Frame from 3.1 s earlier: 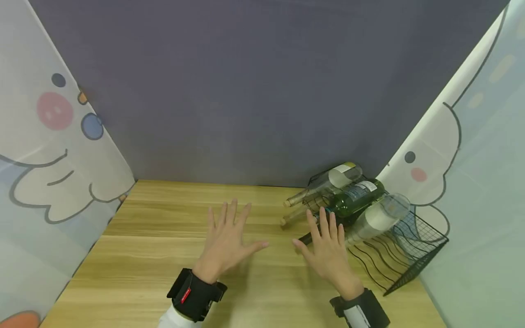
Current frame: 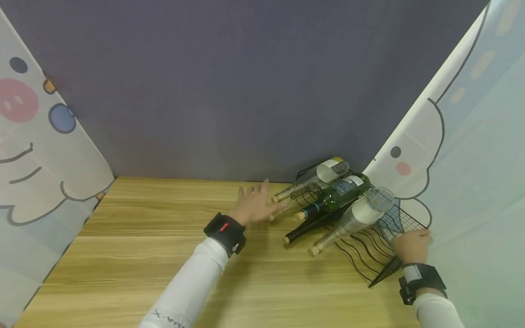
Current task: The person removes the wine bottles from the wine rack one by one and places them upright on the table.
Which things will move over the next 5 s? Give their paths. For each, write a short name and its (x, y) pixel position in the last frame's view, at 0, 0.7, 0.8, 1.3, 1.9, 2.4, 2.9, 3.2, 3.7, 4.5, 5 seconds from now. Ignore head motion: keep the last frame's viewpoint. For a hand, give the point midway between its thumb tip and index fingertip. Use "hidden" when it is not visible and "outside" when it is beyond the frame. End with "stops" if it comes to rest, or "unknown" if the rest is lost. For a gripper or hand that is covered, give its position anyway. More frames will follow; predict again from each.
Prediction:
clear corked wine bottle with white and yellow label: (319, 176) (319, 176) (319, 176) (319, 176) (316, 175) (314, 176) (311, 176) (311, 177) (308, 178) stops
left hand: (276, 193) (288, 187) (288, 189) (285, 196) (285, 198) (285, 197) (283, 194) (282, 199) (283, 197) (282, 205) (280, 206)

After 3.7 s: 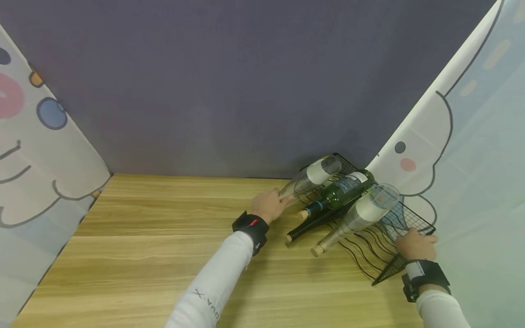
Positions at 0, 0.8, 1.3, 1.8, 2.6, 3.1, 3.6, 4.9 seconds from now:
clear corked wine bottle with white and yellow label: (312, 176) (311, 177) (310, 177) (311, 170) (312, 171) (308, 172) (295, 169) (248, 170)
left hand: (285, 196) (284, 204) (282, 205) (280, 200) (275, 202) (269, 204) (257, 205) (215, 205)

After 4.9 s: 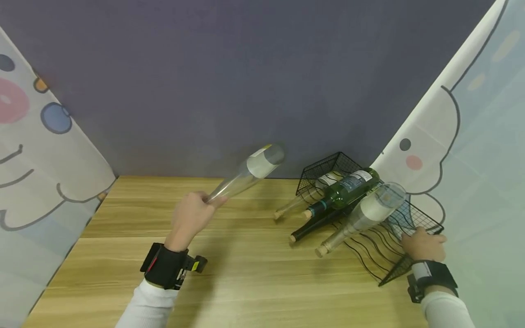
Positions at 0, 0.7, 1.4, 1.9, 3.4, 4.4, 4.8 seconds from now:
clear corked wine bottle with white and yellow label: (249, 171) (236, 179) (233, 186) (234, 192) (233, 197) (235, 189) (235, 190)
left hand: (216, 207) (205, 211) (206, 217) (205, 219) (205, 213) (200, 185) (193, 187)

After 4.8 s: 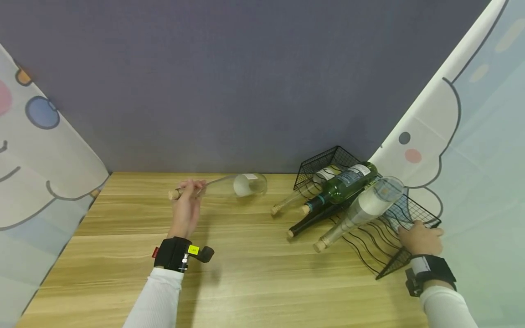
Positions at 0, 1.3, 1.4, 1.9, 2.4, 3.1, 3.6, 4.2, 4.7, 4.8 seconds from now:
clear corked wine bottle with white and yellow label: (231, 187) (230, 191) (230, 190) (228, 192) (229, 196) (229, 197) (225, 199) (226, 203) stops
left hand: (188, 184) (206, 188) (212, 191) (236, 201) (239, 214) (237, 204) (228, 193) stops

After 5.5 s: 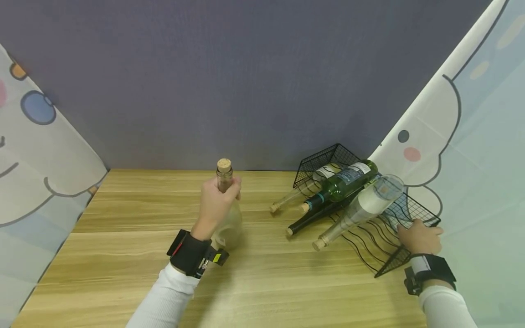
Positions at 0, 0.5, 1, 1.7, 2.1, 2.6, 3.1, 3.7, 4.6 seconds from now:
clear corked wine bottle with white and yellow label: (227, 212) (226, 210) (226, 209) (221, 201) (212, 191) (198, 182) (173, 173) (147, 170) (130, 167)
left hand: (237, 188) (232, 197) (230, 196) (224, 182) (211, 174) (196, 163) (166, 150) (132, 139) (113, 136)

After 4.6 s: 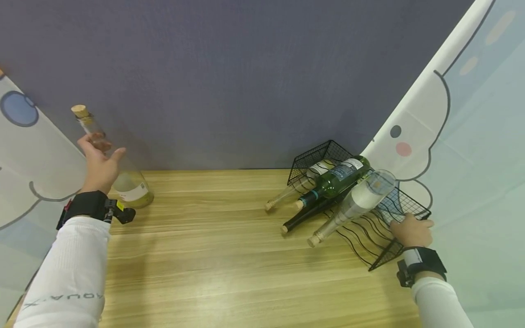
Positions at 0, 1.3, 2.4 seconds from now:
left hand: (101, 137) (100, 140) (105, 73)

